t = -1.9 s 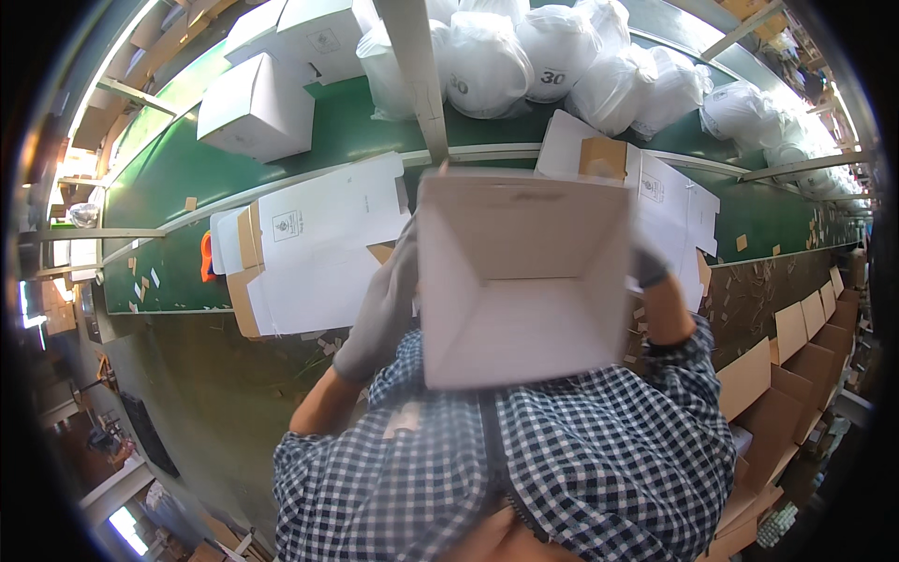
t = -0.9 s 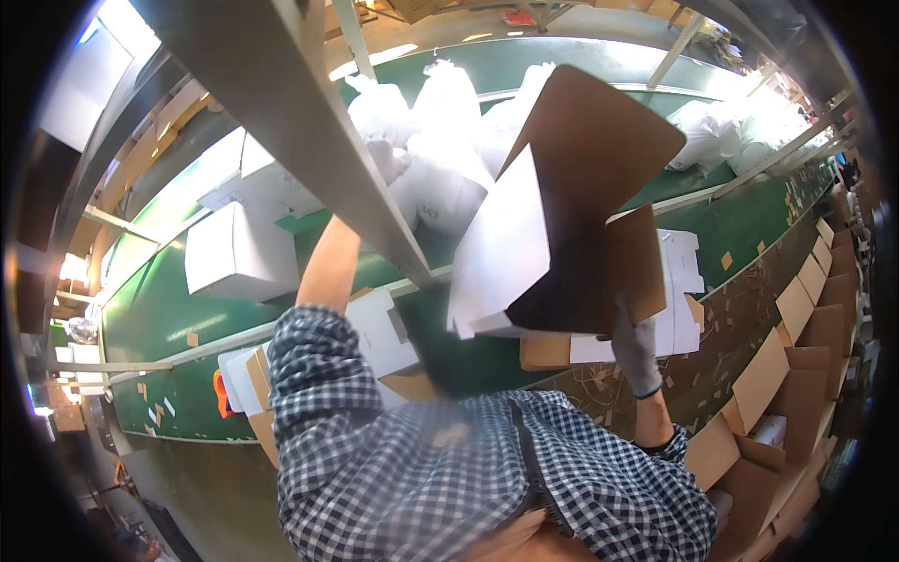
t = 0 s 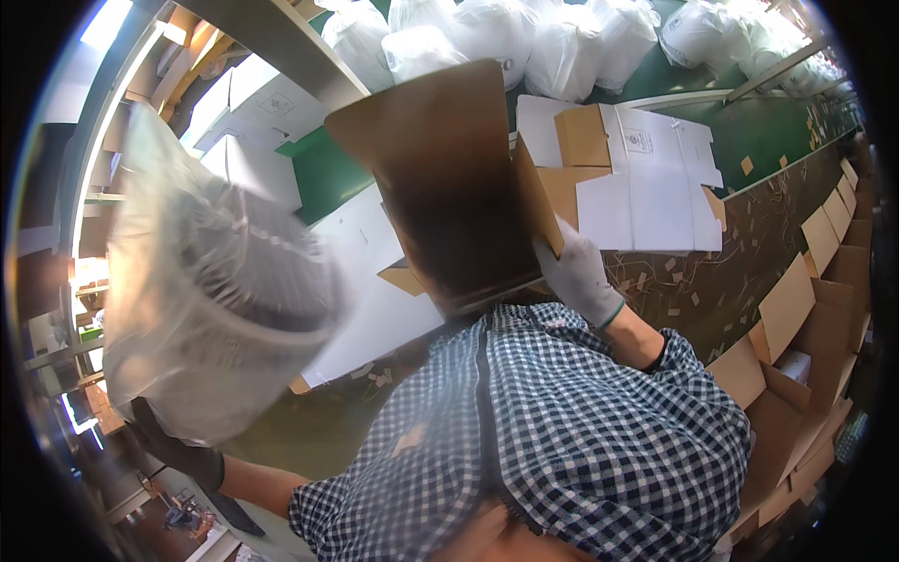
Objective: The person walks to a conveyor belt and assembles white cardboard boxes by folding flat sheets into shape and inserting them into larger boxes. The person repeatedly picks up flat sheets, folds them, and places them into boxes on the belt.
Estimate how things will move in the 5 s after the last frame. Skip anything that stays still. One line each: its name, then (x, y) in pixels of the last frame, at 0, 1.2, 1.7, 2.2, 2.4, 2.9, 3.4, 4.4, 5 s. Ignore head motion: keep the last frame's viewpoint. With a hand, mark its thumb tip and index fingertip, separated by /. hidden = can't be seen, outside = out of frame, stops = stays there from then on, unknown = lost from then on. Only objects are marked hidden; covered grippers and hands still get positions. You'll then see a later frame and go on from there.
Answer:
white cardboard box: (452, 204) (474, 228) (475, 239) (466, 241) (471, 242) (450, 262) (276, 170) (281, 161) (281, 161)
white cardboard box: (362, 281) (362, 281) (362, 281) (362, 281) (362, 281) (362, 281) (362, 281) (355, 255) (554, 265)
left hand: (146, 406)/(122, 384) (422, 242)/(404, 212) (469, 310)/(458, 261) (465, 305)/(474, 272) (472, 311)/(477, 275) (440, 332)/(432, 301) (264, 213)/(265, 203) (418, 252)/(379, 189) (377, 412)/(478, 288)
right hand: (537, 233)/(536, 203) (534, 267)/(507, 244) (532, 277)/(516, 226) (538, 287)/(522, 231) (532, 276)/(536, 217) (537, 295)/(529, 268) (325, 160)/(330, 156) (403, 260)/(371, 162) (641, 199)/(662, 156)

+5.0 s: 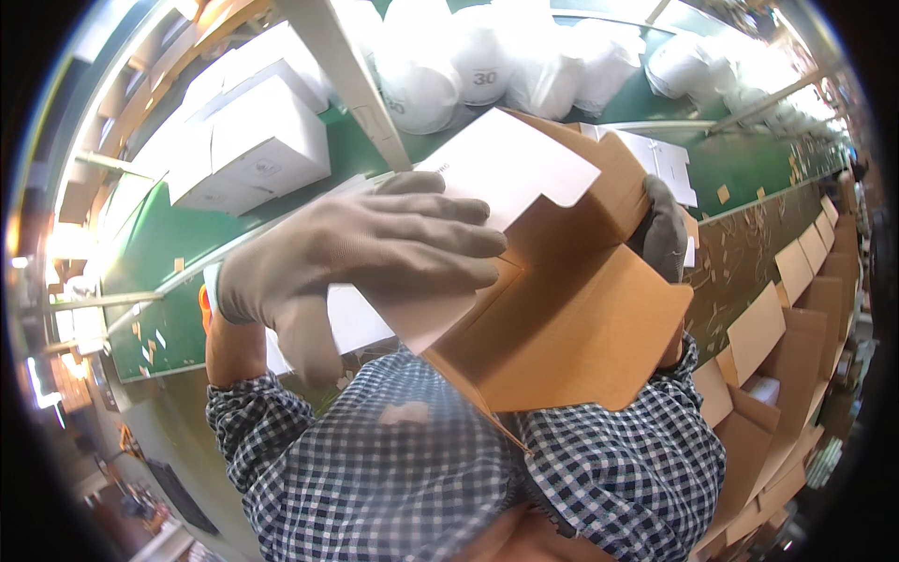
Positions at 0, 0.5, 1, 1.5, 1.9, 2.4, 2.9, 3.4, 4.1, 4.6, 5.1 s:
white cardboard box: (527, 260) (500, 210) (429, 218) (510, 266) (575, 153) (565, 174) (486, 116) (491, 111) (608, 47) (606, 105) (620, 133)
item in white plastic bag: (354, 39) (354, 39) (354, 39) (354, 39) (354, 39) (354, 39) (351, 44) (234, 117) (619, 133) (594, 144) hidden
left hand: (328, 388)/(447, 267) (425, 245)/(430, 158) (463, 319)/(456, 246) (406, 292)/(410, 259) (500, 242)/(485, 164) (402, 282)/(417, 266) (335, 62)/(317, 57) (185, 168)/(178, 165) (526, 90)/(530, 74) (516, 68)/(505, 18) (550, 139)/(570, 83)
right hand: (617, 206)/(641, 167) (615, 254)/(579, 207) (521, 214)/(525, 147) (569, 222)/(560, 176) (639, 233)/(687, 173) (666, 207)/(656, 225) (569, 188)/(568, 193) (588, 166)/(583, 175) (653, 163)/(638, 162) (653, 177)/(656, 167) (652, 178)/(629, 160)

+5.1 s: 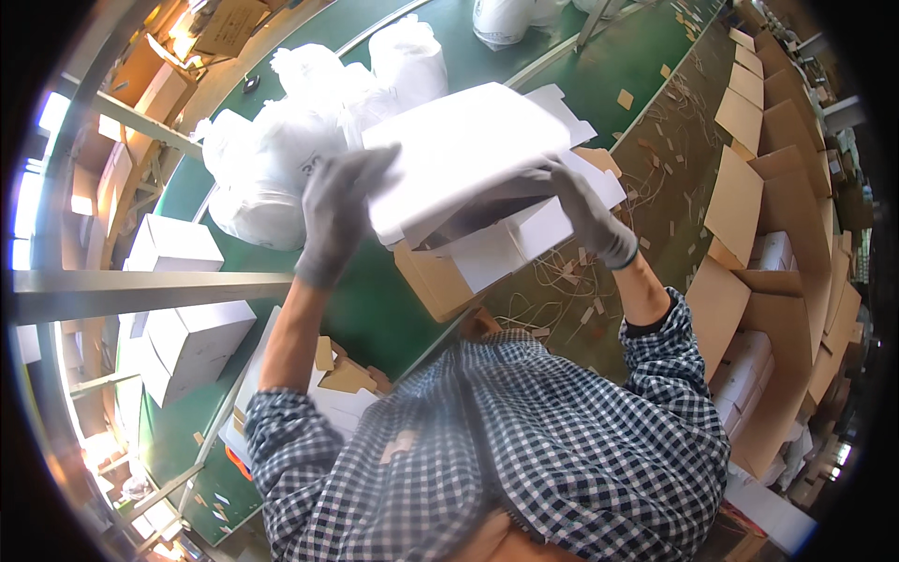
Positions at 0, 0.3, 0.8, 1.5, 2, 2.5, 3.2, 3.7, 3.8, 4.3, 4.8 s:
white cardboard box: (471, 169) (460, 166) (450, 159) (453, 170) (182, 120) (175, 204) stops
white cardboard box: (323, 400) (323, 400) (323, 400) (323, 400) (323, 400) (323, 400) (323, 400) (323, 400) (323, 400) (323, 400) (267, 387)
left hand: (410, 204)/(389, 134) (433, 238)/(407, 173) (435, 242)/(431, 183) (470, 259)/(484, 223) (316, 282)/(308, 262) (335, 356)/(304, 346) (347, 353)/(327, 330) (325, 271)/(288, 253) (320, 260)/(281, 243) (352, 343)/(341, 313) (332, 336)/(308, 313)
right hand: (543, 177)/(508, 167) (532, 180)/(514, 167) (523, 201)/(510, 147) (550, 170)/(529, 183) (294, 66)/(280, 67) (192, 170)/(203, 168) (421, 277)/(400, 256) (436, 270)/(415, 260) (430, 265)/(414, 259) (450, 221)/(436, 218) (456, 205)/(449, 200)

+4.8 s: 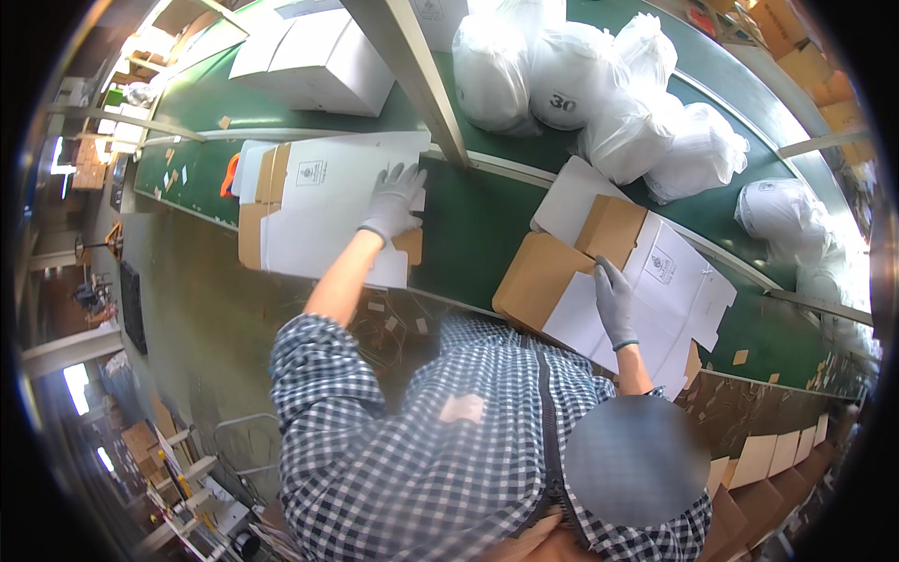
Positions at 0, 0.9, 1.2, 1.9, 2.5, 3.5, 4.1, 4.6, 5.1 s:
white cardboard box: (334, 207) (604, 321) (667, 323) (674, 380) (674, 268) (748, 282) (737, 254) (741, 275) (719, 253)
item in white plastic bag: (494, 77) (494, 77) (494, 77) (494, 77) (494, 77) (494, 77) (494, 77) (524, 90) (687, 162)
small white cardboard cutout: hidden hidden hidden hidden hidden (672, 291) (493, 262) (463, 251) (463, 251)
left hand: (414, 215)/(421, 179) (752, 218)/(766, 130) (727, 255)/(802, 143) (491, 468)/(569, 437) (680, 286)/(707, 169) (690, 290)/(738, 185) (536, 230)/(547, 206) (488, 102)/(481, 89) (567, 117)/(596, 66)
right hand: (600, 270)/(600, 260) (669, 214)/(733, 114) (772, 312)/(808, 297) (753, 405)/(772, 400) (724, 301)/(769, 262) (798, 327)/(830, 289) (756, 347)/(757, 345) (736, 360)/(740, 361) (729, 335)/(727, 333)

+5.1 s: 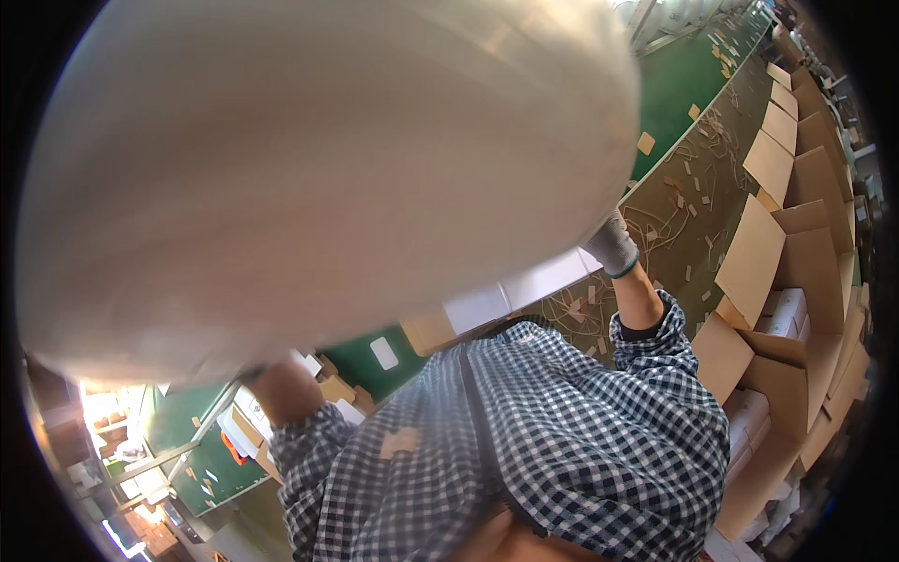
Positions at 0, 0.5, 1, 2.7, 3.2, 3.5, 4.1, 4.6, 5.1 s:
white cardboard box: (467, 146) (432, 170) (426, 201) (274, 217) (201, 209) (226, 253) (192, 309) stops
white cardboard box: (288, 414) (288, 414) (288, 414) (288, 414) (288, 414) (278, 411) (198, 396) (183, 381) (270, 301)
item in white plastic bag: (323, 183) (461, 208) (431, 197) hidden hidden hidden hidden hidden hidden
left hand: (243, 277)/(217, 246) (332, 197)/(320, 142) (390, 215)/(343, 181) (396, 281)/(382, 254) (299, 388)/(276, 381) (336, 365)/(315, 340) (204, 345)/(186, 333) (189, 329)/(163, 330) (297, 350)/(268, 288)
right hand: (548, 177)/(551, 176) (539, 186)/(533, 179) (509, 219)/(468, 206) (466, 153)/(438, 164) (229, 150)/(232, 163) (236, 217)/(237, 223) (271, 311)/(244, 262) (235, 297)/(188, 250) (441, 191)/(405, 158)

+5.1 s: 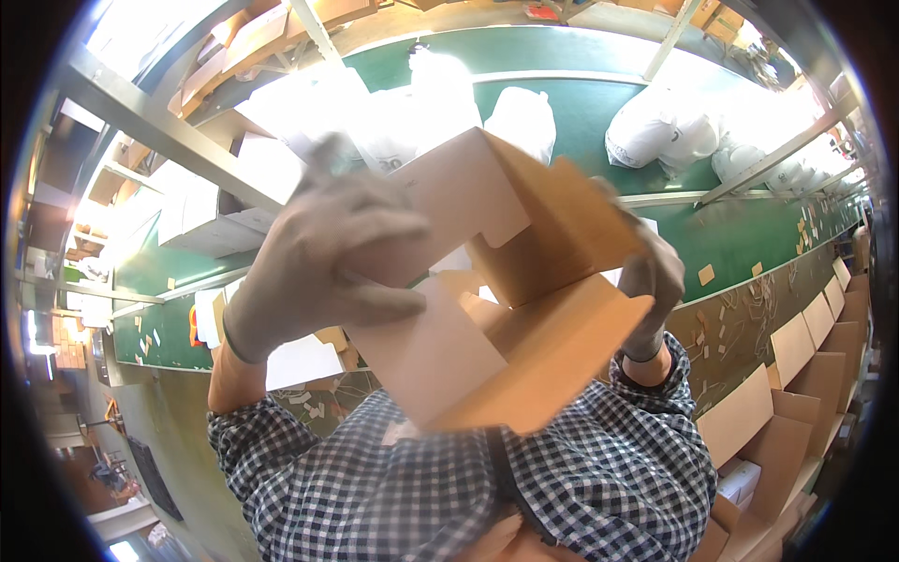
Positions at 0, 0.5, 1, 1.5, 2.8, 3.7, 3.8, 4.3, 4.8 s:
white cardboard box: (492, 281) (404, 264) (490, 298) (504, 150) (632, 205) (602, 147) (567, 150) (496, 176) (485, 244)
item in white plastic bag: (334, 101) (334, 101) (334, 101) (334, 101) (332, 75) (674, 292) (660, 282) (531, 218) hidden
left hand: (393, 307)/(400, 237) (408, 332)/(391, 254) (354, 315)/(362, 286) (457, 292)/(405, 197) (315, 78)/(309, 83) (547, 175)/(541, 148) (545, 184)/(561, 165) (481, 169)/(450, 104) (423, 301)/(433, 229)
right hand: (613, 262)/(592, 216) (479, 256)/(491, 173) (516, 259)/(495, 213) (579, 203)/(623, 123) (676, 289)/(675, 299) (642, 271)/(639, 264) (631, 279)/(631, 264) (525, 283)/(526, 240) (586, 258)/(550, 276)

